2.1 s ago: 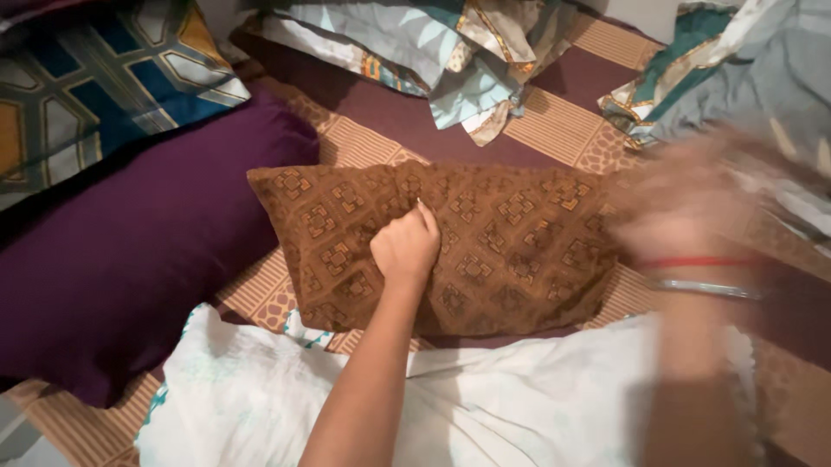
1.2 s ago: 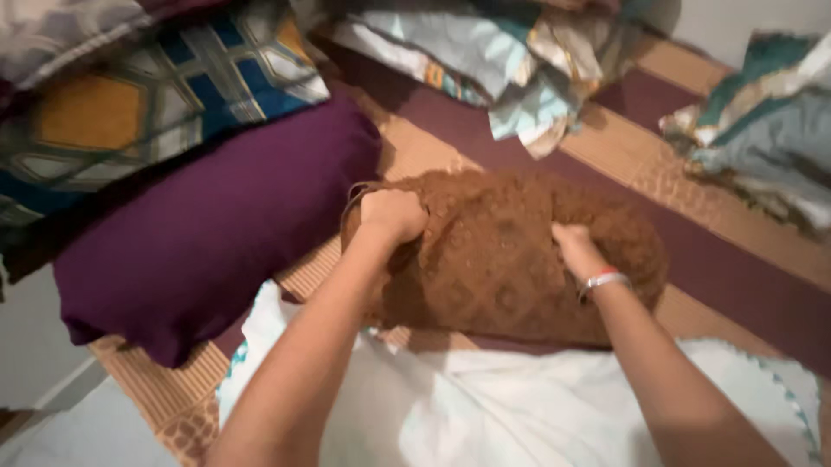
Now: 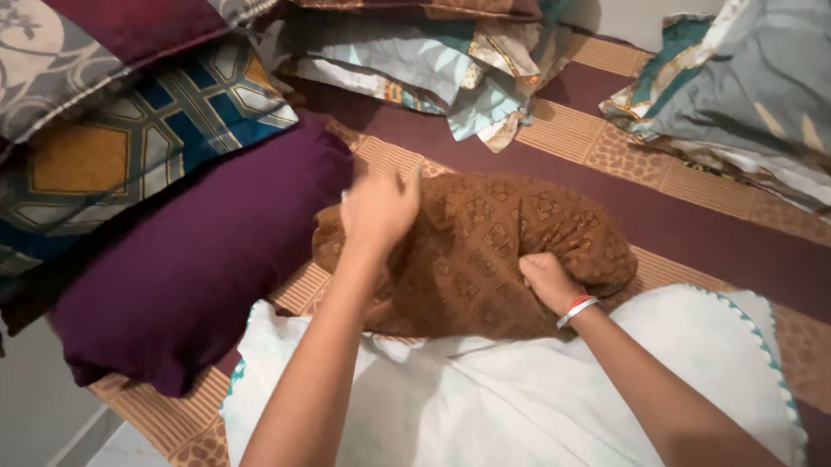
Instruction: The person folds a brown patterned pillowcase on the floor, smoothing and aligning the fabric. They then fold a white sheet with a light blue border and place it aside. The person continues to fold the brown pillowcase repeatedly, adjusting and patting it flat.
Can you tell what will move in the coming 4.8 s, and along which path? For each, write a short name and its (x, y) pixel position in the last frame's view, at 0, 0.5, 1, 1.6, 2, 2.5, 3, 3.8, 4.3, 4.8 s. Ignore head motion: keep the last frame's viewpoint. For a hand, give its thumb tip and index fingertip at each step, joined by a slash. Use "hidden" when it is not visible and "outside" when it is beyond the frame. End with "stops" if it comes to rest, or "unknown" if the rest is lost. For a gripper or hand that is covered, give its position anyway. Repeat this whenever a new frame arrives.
brown patterned pillow: (475, 256) (481, 275) (473, 308) (488, 290) (486, 276) (473, 237) (466, 272) (456, 252) (453, 262) (471, 279)
left hand: (417, 168)/(398, 191) (462, 230)/(448, 246) (449, 169)/(438, 196) (445, 202)/(447, 213) (394, 225)/(386, 239) (439, 227)/(434, 242) (452, 182)/(448, 201) (457, 221)/(452, 225) (435, 205)/(419, 188) (410, 240)/(359, 216)
right hand: (522, 262)/(531, 282) (611, 221)/(612, 230) (525, 251)/(542, 276) (512, 221)/(520, 246) (518, 158)/(530, 188) (466, 167)/(473, 185) (491, 264)/(505, 280) (656, 93)/(652, 104) (506, 192)/(506, 206) (548, 233)/(581, 224)

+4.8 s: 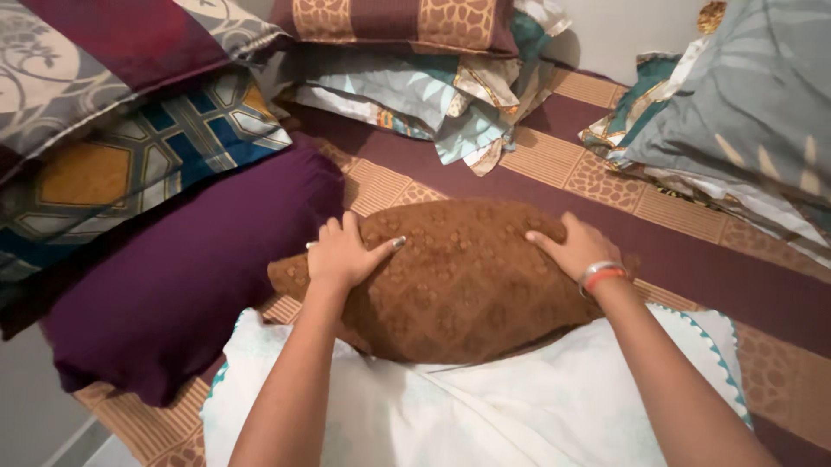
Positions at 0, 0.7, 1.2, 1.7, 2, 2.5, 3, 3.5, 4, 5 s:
brown patterned pillow: (457, 282) (473, 234) (465, 260) (471, 271) (470, 251) (472, 252) (460, 271) (463, 268) (452, 276) (473, 268)
left hand: (398, 243)/(352, 220) (390, 275)/(381, 275) (419, 151)/(411, 184) (464, 227)/(449, 264) (449, 190)/(441, 226) (440, 169)/(436, 196) (462, 238)/(453, 265) (482, 143)/(483, 178) (518, 161)/(518, 188) (437, 234)/(424, 255)
right hand: (531, 239)/(564, 230) (570, 255)/(580, 247) (564, 298)/(576, 285) (480, 230)/(511, 269) (502, 172)/(507, 205) (485, 212)/(494, 232) (605, 81)/(603, 121) (518, 194)/(528, 210) (513, 178)/(511, 193) (624, 125)/(625, 174)

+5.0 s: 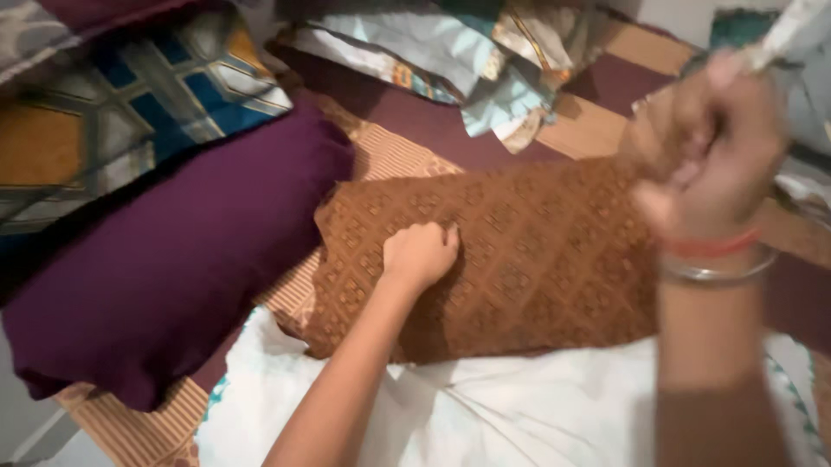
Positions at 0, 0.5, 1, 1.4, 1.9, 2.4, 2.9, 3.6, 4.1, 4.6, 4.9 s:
brown patterned pillow: (491, 263) (493, 252) (492, 247) (479, 256) (470, 268) (481, 270) (468, 275) (495, 242) (469, 285) (488, 293) (490, 299)
left hand: (452, 222)/(434, 244) (423, 221)/(408, 238) (330, 155)/(340, 197) (376, 157)/(380, 190) (418, 171)/(416, 192) (441, 197)/(422, 195) (457, 230)/(402, 192) (445, 294)/(416, 275) (450, 225)/(439, 242) (427, 147)/(429, 184) (494, 237)/(491, 269)
right hand: (725, 107)/(714, 174) (478, 148)/(499, 193) (390, 129)/(403, 161) (418, 179)/(431, 206) (455, 191)/(466, 217) (508, 197)/(510, 203) (517, 205)/(554, 193) (578, 256)/(617, 269) (597, 225)/(583, 228) (486, 237)/(497, 248) (670, 142)/(657, 157)

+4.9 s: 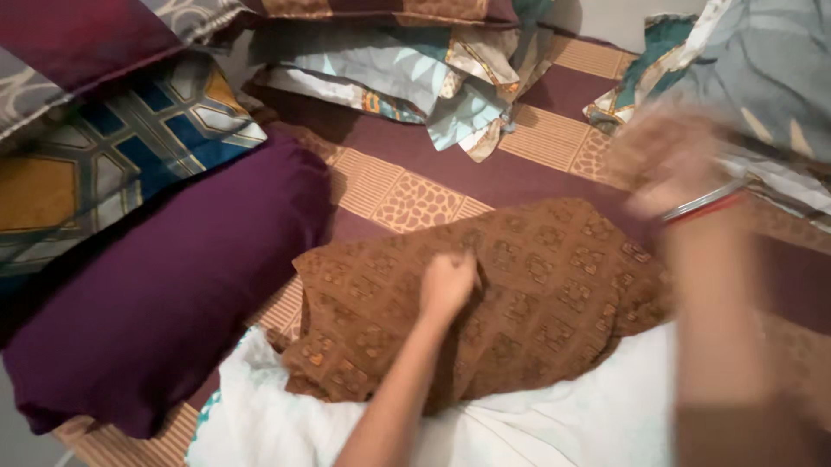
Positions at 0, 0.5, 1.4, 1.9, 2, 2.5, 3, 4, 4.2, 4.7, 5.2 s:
brown patterned pillow: (474, 305) (448, 307) (481, 308) (500, 309) (483, 312) (470, 306) (454, 312) (477, 219) (467, 227) (488, 239) (491, 252)
left hand: (471, 248)/(472, 278) (512, 245)/(493, 256) (327, 191)/(334, 213) (350, 205)/(352, 236) (402, 256)/(400, 273) (494, 173)/(493, 197) (442, 252)/(438, 254) (352, 221)/(303, 207) (355, 233)/(320, 218) (332, 234)/(309, 216) (334, 245)/(311, 206)
right hand: (606, 150)/(599, 163) (636, 66)/(646, 93) (411, 251)/(432, 256) (403, 303)/(418, 313) (418, 241)/(437, 251) (480, 254)/(485, 264) (513, 261)/(532, 277) (621, 198)/(666, 160) (598, 212)/(621, 175) (651, 230)/(668, 206) (460, 203)/(459, 189)

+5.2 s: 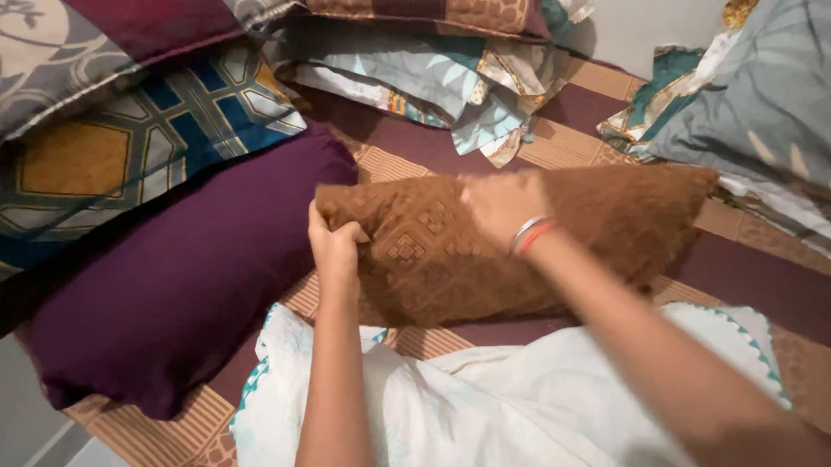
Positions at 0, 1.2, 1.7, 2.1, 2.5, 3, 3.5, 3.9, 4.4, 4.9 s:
brown patterned pillow: (506, 246) (497, 224) (492, 217) (489, 213) (495, 219) (490, 216) (490, 260) (464, 263) (467, 266) (478, 270)
left hand: (359, 231)/(338, 193) (392, 245)/(361, 237) (399, 222)/(347, 207) (403, 229)/(356, 211) (415, 238)/(354, 218) (378, 230)/(359, 232) (437, 209)/(401, 169) (479, 222)/(460, 193) (571, 222)/(549, 183) (554, 215)/(535, 181)
right hand: (478, 200)/(477, 188) (541, 105)/(546, 64) (461, 180)/(461, 151) (423, 188)/(418, 167) (497, 226)/(496, 193) (614, 216)/(626, 212) (528, 229)/(536, 193) (541, 250)/(548, 220) (572, 204)/(571, 186) (575, 192)/(582, 161)

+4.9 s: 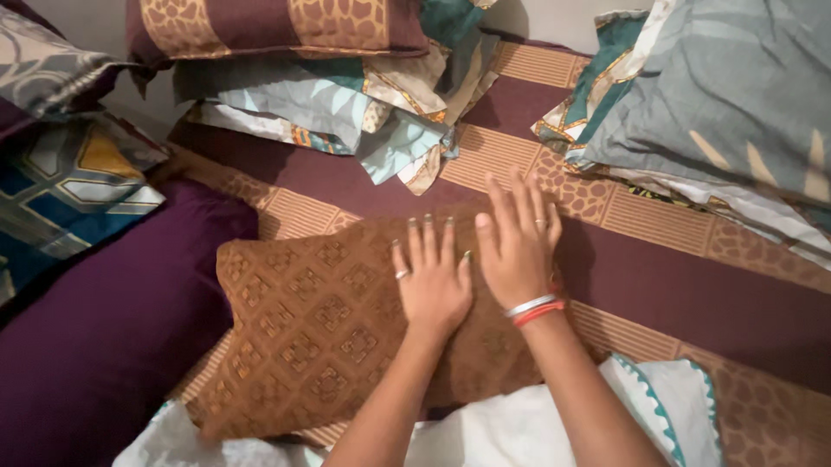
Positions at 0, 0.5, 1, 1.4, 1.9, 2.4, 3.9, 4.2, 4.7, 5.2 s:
brown patterned pillow: (390, 324) (396, 322) (405, 324) (399, 320) (397, 320) (406, 312) (408, 324) (421, 326) (415, 321) (404, 331)
left hand: (472, 245)/(449, 206) (366, 257)/(349, 224) (270, 225)/(267, 203) (273, 224)/(288, 244) (266, 200)/(271, 213) (354, 197)/(350, 207) (334, 343)/(323, 303) (324, 334)/(308, 303) (285, 319)/(276, 304) (282, 303)/(276, 292)
right hand: (485, 221)/(492, 180) (451, 234)/(452, 188) (418, 269)/(415, 235) (417, 265)/(413, 236) (418, 262)/(413, 235) (423, 252)/(417, 228) (518, 215)/(522, 172) (491, 292)/(500, 252) (431, 270)/(423, 239) (373, 312)/(369, 276)

